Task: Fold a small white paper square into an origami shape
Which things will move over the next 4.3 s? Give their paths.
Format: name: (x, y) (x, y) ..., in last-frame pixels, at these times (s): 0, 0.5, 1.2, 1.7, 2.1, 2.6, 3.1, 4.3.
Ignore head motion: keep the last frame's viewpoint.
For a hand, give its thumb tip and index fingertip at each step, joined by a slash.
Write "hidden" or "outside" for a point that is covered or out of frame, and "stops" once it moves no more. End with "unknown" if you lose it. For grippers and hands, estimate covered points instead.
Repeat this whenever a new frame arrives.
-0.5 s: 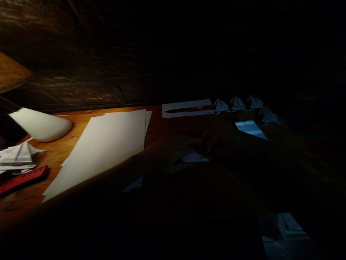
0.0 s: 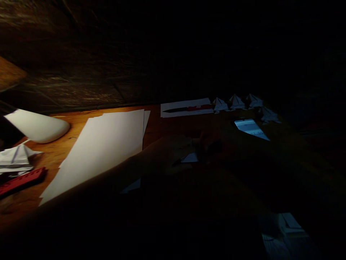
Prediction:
right hand: (206, 161)/(205, 157) (208, 160)/(203, 156) (204, 149)/(201, 146) (203, 150)/(205, 149) (209, 151)/(202, 153) (209, 152)/(204, 154) (204, 157)/(198, 154) (213, 157)/(209, 161)

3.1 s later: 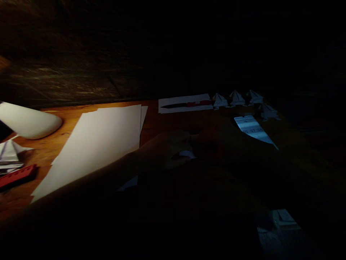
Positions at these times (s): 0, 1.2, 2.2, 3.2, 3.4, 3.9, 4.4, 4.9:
right hand: (203, 154)/(197, 151) (212, 154)/(208, 158) (205, 153)/(208, 156) (205, 145)/(200, 147) (205, 148)/(201, 149) (208, 148)/(208, 149) (211, 147)/(210, 149) (209, 148)/(206, 149)

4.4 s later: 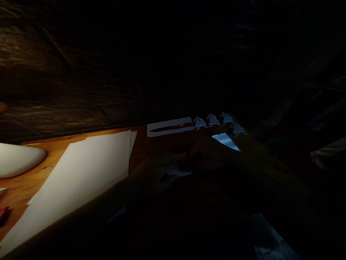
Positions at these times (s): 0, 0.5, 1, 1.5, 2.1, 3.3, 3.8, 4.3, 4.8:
left hand: (175, 176)/(181, 169) (174, 177)/(181, 171) (174, 179)/(179, 168) (173, 176)/(177, 170) (172, 175)/(180, 173) (166, 180)/(179, 172) stops
right hand: (195, 164)/(195, 166) (193, 165)/(192, 166) (188, 165)/(185, 157) (189, 156)/(184, 156) (187, 153)/(185, 153) (186, 155)/(184, 156) (187, 154)/(183, 157) (188, 157)/(184, 158) (188, 157)/(183, 157)

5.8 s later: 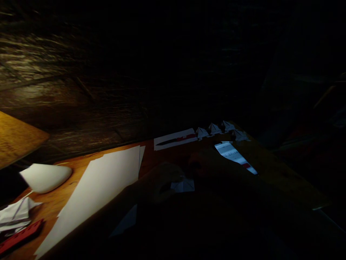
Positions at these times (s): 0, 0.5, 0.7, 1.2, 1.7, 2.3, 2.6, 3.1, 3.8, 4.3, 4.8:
right hand: (194, 171)/(189, 170) (194, 176)/(189, 172) (195, 187)/(185, 169) (191, 181)/(188, 182) (188, 172)/(188, 173) (189, 170)/(186, 169) (192, 181)/(184, 178) (191, 175)/(189, 175) (194, 178)/(194, 176) stops

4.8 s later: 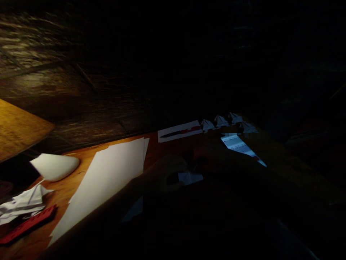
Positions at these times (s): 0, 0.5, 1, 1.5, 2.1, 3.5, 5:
left hand: (183, 184)/(189, 174) (185, 187)/(192, 174) (186, 188)/(192, 173) (187, 189)/(192, 174) (188, 188)/(192, 173) stops
right hand: (198, 169)/(197, 166) (200, 164)/(195, 163) (200, 163)/(195, 163) (199, 163)/(197, 163) (197, 163)/(197, 161) (196, 159)/(195, 160) (195, 158)/(195, 158)

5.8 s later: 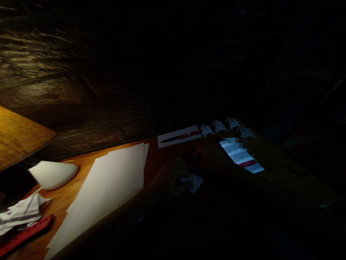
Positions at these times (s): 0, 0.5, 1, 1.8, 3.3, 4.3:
right hand: (196, 161)/(194, 162) (197, 162)/(195, 163) (195, 162)/(195, 163) (192, 163)/(195, 162) (194, 162)/(194, 154) (196, 165)/(192, 158)

